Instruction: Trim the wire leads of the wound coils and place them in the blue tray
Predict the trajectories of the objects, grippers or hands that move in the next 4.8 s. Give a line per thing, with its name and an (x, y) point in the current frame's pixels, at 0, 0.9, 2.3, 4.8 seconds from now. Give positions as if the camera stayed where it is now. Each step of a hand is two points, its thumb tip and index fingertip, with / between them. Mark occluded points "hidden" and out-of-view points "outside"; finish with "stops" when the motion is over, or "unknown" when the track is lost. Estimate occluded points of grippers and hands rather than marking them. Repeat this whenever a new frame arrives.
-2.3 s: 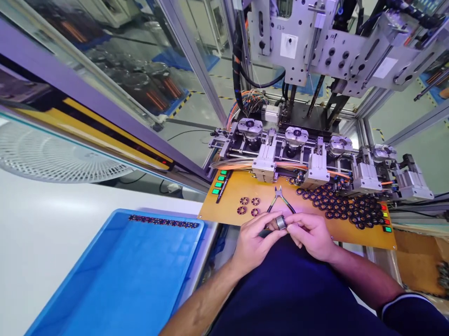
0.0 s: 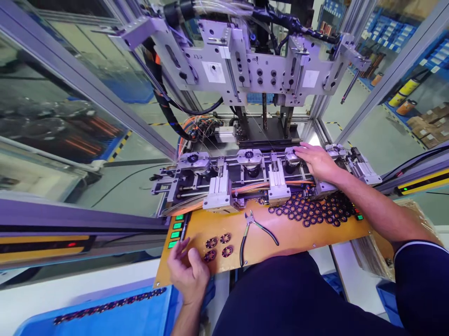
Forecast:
left hand: (194, 249)/(180, 240) (258, 212)/(263, 202) (271, 266)/(271, 255) (207, 266)/(189, 254)
right hand: (306, 159)/(293, 154) (310, 183)/(299, 170) (281, 268)/(274, 265) (371, 215)/(367, 214)

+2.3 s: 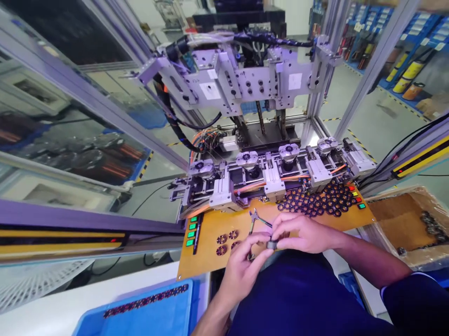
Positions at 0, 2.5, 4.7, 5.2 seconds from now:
red wire-wound coil: (222, 250) (222, 250) outside outside
left hand: (268, 250)/(269, 241) (219, 258)/(204, 250) outside outside
right hand: (275, 249)/(270, 247) (371, 202)/(370, 202) unknown

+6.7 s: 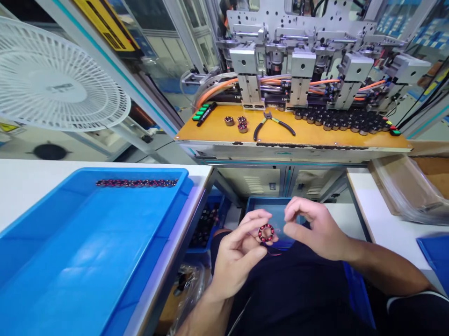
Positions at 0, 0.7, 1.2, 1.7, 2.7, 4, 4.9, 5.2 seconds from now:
red wire-wound coil: (266, 233) (274, 240) (282, 248) (282, 250) (280, 253) (274, 261) (273, 266) (270, 260)
left hand: (265, 248)/(267, 223) (273, 251)/(274, 231) (279, 261)/(282, 238) (283, 262)/(284, 241) (280, 265)/(280, 245) (279, 282)/(280, 253) (270, 288)/(280, 257) (270, 281)/(277, 252)
right hand: (280, 229)/(289, 228) (287, 232)/(293, 234) (268, 231)/(278, 236) (270, 215)/(281, 222) (285, 251)/(288, 254) (294, 268)/(293, 269) (290, 270)/(287, 269) (285, 263)/(282, 265)

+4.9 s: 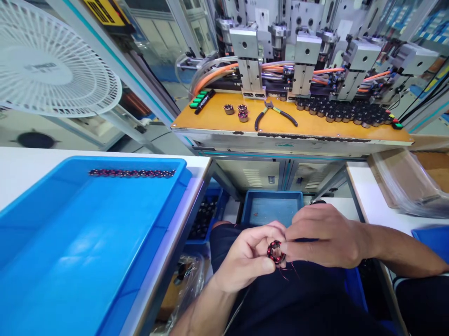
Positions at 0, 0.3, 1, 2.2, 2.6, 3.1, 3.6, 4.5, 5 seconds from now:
red wire-wound coil: (276, 252) (273, 246) (276, 237) (285, 233) (290, 238) (287, 239) (286, 256) (281, 231) (282, 228)
left hand: (274, 272)/(283, 243) (274, 265)/(280, 239) (273, 246)/(277, 228) (281, 245)/(286, 231) (269, 270)/(263, 252) (286, 257)/(287, 238) (267, 256)/(288, 248) (280, 243)/(283, 233) (281, 241)/(271, 228)
right hand: (294, 255)/(290, 255) (289, 249)/(286, 251) (289, 237)/(285, 242) (302, 238)/(296, 243) (305, 228)/(300, 237) (305, 237)/(299, 246) (304, 242)/(297, 252) (299, 230)/(294, 240) (296, 225)/(298, 234)

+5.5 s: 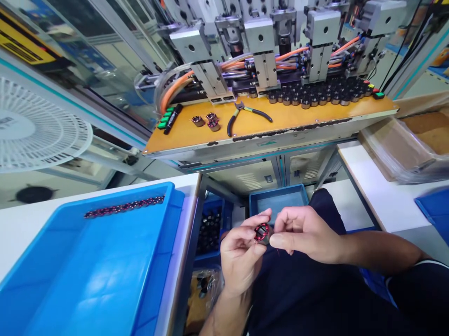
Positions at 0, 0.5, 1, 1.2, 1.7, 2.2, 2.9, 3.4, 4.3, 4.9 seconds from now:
red wire-wound coil: (262, 233) (274, 225) (266, 227) (267, 229) (262, 228) (259, 240) (251, 240) (223, 238) (224, 236) (236, 238)
green and black cutting pliers: (243, 112) (243, 112) (243, 112) (243, 112) (243, 112) (243, 112) (243, 112) (245, 115) (298, 225) (290, 244)
left hand: (263, 246)/(253, 237) (252, 214)/(250, 208) (276, 235)/(270, 218) (273, 238)/(269, 222) (265, 236)/(266, 227) (264, 247)/(265, 237) (254, 252)/(257, 250) (223, 249)/(220, 245) (226, 245)/(226, 239) (239, 246)/(237, 240)
right hand: (267, 244)/(277, 240) (278, 227)/(275, 221) (275, 244)/(269, 235) (275, 232)/(272, 237) (303, 209)/(301, 211) (271, 245)/(283, 236) (265, 239)/(277, 249) (218, 125)/(236, 102) (298, 241)/(282, 216) (298, 268)/(272, 236)

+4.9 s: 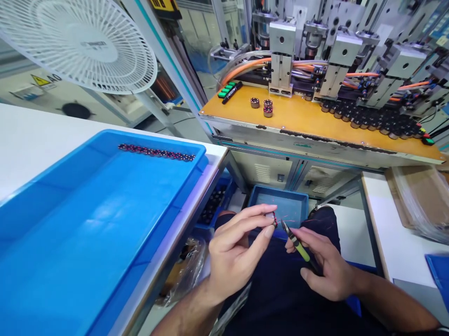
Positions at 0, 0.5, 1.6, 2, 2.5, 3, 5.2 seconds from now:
red wire-wound coil: (271, 220) (272, 219) (274, 221) (274, 223) (271, 225) (272, 224) (134, 238)
green and black cutting pliers: (300, 248) (301, 246) (318, 250) (313, 259) (305, 254) (303, 250) (268, 108)
left hand: (269, 229)/(275, 222) (269, 228)/(276, 222) (268, 226)/(274, 218) (268, 230)/(275, 222) (268, 233)/(266, 221) (265, 234)/(263, 218) (139, 238)/(147, 225)
right hand: (304, 274)/(290, 233) (302, 268)/(290, 232) (319, 275)/(311, 237) (323, 289)/(307, 242) (316, 286)/(297, 238) (310, 284)/(292, 239) unknown

